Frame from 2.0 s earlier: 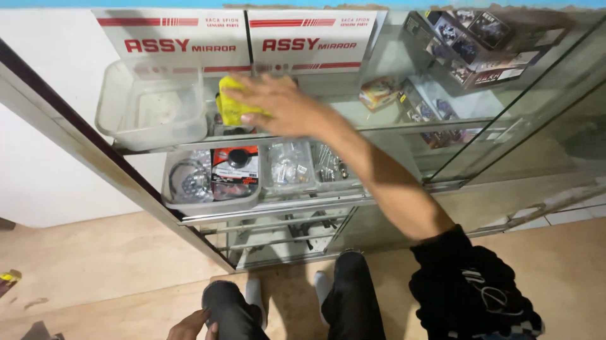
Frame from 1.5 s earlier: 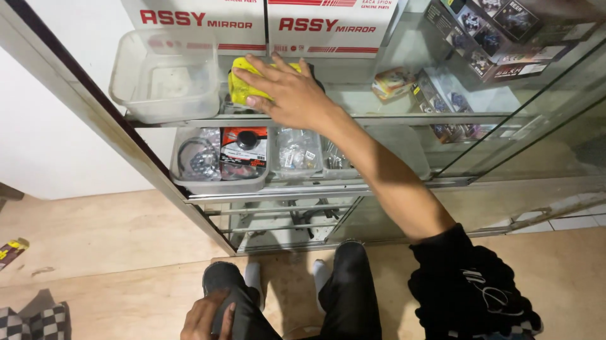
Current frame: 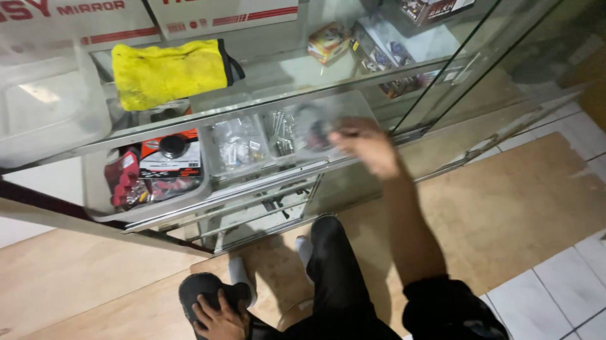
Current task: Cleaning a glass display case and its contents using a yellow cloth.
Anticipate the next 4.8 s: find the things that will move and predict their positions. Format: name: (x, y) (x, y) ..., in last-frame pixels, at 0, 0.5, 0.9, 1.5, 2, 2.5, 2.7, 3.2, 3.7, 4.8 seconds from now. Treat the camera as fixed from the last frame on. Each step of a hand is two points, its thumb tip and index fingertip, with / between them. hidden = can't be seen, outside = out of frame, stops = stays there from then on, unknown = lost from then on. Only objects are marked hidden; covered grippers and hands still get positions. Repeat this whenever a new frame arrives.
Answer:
bagged black cable coil: (314, 127) (333, 128) (331, 127) (331, 127) (331, 127) (331, 127) (331, 127) hidden hidden hidden
bagged black cable coil: hidden hidden hidden hidden (240, 127) (400, 114) (379, 112) (330, 119) (339, 116) (339, 116)
orange and white card with black cap: (170, 154) (170, 154) (170, 154) (170, 154) (170, 154) (170, 154) (170, 154) (170, 154) (154, 159) (158, 165)
right hand: (331, 138)/(330, 128) (342, 128)/(352, 128) (288, 142)/(281, 132) (158, 72)/(151, 63) (261, 118)/(260, 121) (421, 118)/(425, 103) (398, 112)/(402, 101) (343, 113)/(349, 109) (179, 184)/(158, 158) (179, 186)/(152, 177)

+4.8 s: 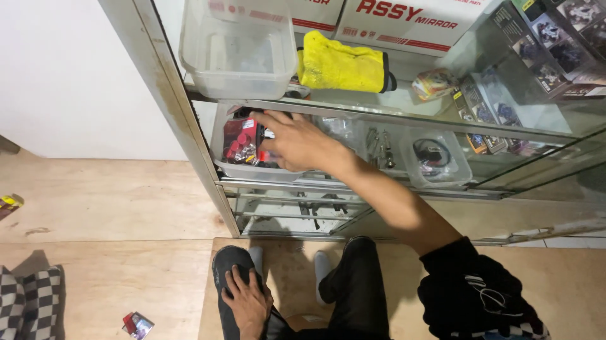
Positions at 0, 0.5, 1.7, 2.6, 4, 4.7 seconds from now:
bagged black cable coil: hidden (286, 150) (464, 183) (433, 158) (443, 161) (443, 161)
orange and white card with black cap: (272, 139) hidden (292, 142) stops
right hand: (281, 164)/(264, 147) (288, 145)/(272, 147) (480, 193)/(488, 185) (454, 171)/(445, 142) (327, 116)/(321, 120) (492, 213)/(485, 205)

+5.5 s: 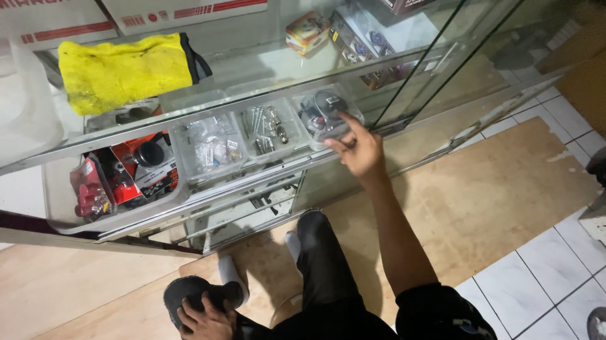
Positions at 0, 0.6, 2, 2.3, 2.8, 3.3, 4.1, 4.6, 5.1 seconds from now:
yellow and black parts pack: hidden hidden hidden hidden hidden hidden (183, 139) (324, 129) (305, 113)
left hand: (226, 299)/(205, 291) (222, 301)/(202, 293) (234, 297)/(217, 289) (234, 297)/(216, 289) (235, 298)/(215, 288) (232, 295)/(215, 285) (228, 298)/(207, 292) stops
right hand: (329, 139)/(335, 121) (331, 144)/(324, 127) (170, 126)/(167, 121) (210, 131)/(206, 126) (223, 152)/(217, 145) (63, 142)/(48, 131) (223, 137)/(218, 133) (362, 123)/(353, 128) (323, 102)/(321, 100)

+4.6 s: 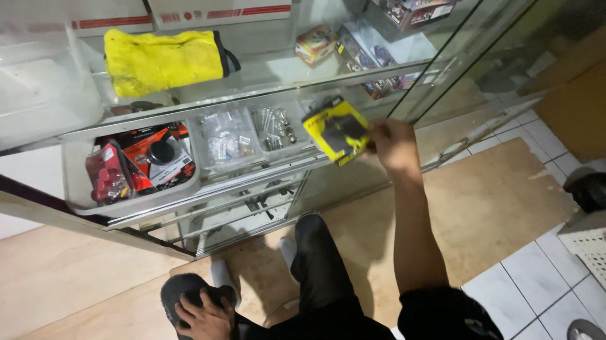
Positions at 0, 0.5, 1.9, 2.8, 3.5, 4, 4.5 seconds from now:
yellow and black parts pack: (336, 129) (317, 115) stops
orange and white card with black cap: (162, 157) (162, 157) (162, 157) (162, 157) (162, 157) (162, 157) (187, 149)
red pack of bolts: (108, 174) (108, 174) (108, 156) (103, 169) hidden hidden hidden
left hand: (224, 296)/(202, 289) (223, 301)/(203, 291) (152, 165)/(129, 164) (179, 102)/(168, 83) (137, 126)/(127, 125) (138, 161)/(125, 153) (141, 129)/(135, 114)
right hand: (370, 126)/(361, 130) (334, 106)/(332, 105) (216, 219)/(212, 208) (317, 249)/(317, 243) (312, 249)/(314, 245) stops

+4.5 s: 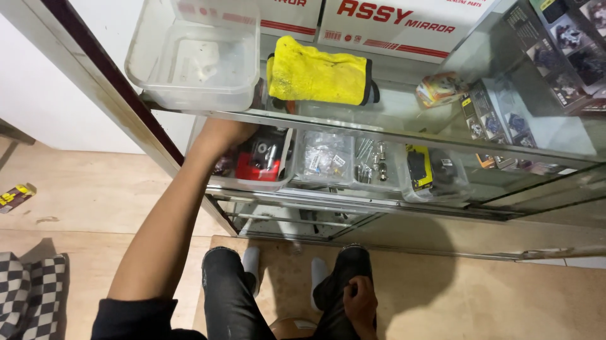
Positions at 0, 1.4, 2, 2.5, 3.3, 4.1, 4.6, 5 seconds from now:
bagged black cable coil: hidden hidden hidden (204, 178) (475, 250) (473, 159) (456, 171) (440, 167)
orange and white card with black cap: (286, 151) hidden hidden (266, 139) stops
left hand: (255, 117)/(257, 103) (268, 155)/(269, 148) (251, 152)/(249, 137) (188, 200)/(180, 196) (394, 238)/(396, 220) (395, 213)/(408, 195) (399, 214)/(409, 196) (400, 212)/(408, 195)
right hand: (348, 285)/(353, 282) (345, 285)/(349, 283) (347, 288)/(352, 286) (343, 288)/(348, 284) (479, 283)/(490, 271) (471, 165)/(471, 169) (461, 166)/(465, 161) (447, 169)/(461, 168)

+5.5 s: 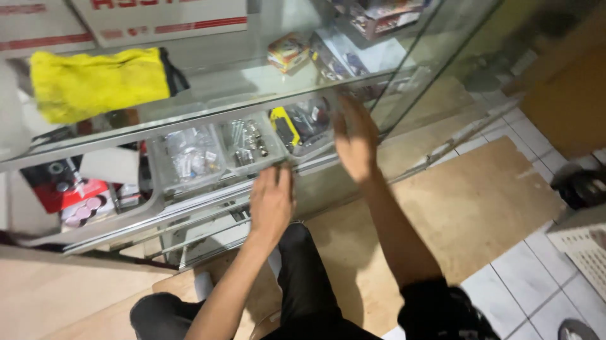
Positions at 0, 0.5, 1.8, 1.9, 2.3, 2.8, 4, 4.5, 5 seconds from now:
orange and white card with black cap: (110, 164) (110, 164) (110, 164) (110, 164) (110, 164) (108, 164) (128, 183) (130, 174) (144, 138)
large clear tub of packaged parts: (85, 189) (85, 189) (95, 189) (93, 189) (94, 187) (92, 187) (80, 191) (85, 190) (115, 174)
left hand: (284, 186)/(281, 165) (208, 190)/(210, 174) (102, 232)/(100, 210) (101, 231)/(102, 212) (108, 225)/(101, 216) (109, 230)/(101, 210) (111, 232)/(89, 225) (107, 238)/(92, 229) (127, 186)/(107, 192)
right hand: (331, 122)/(331, 113) (261, 174)/(245, 162) (172, 209)/(161, 191) (171, 204)/(160, 186) (185, 188)/(169, 173) (152, 168)/(119, 166) (135, 149)/(143, 150) (143, 138)/(146, 135) (162, 103)/(166, 102)

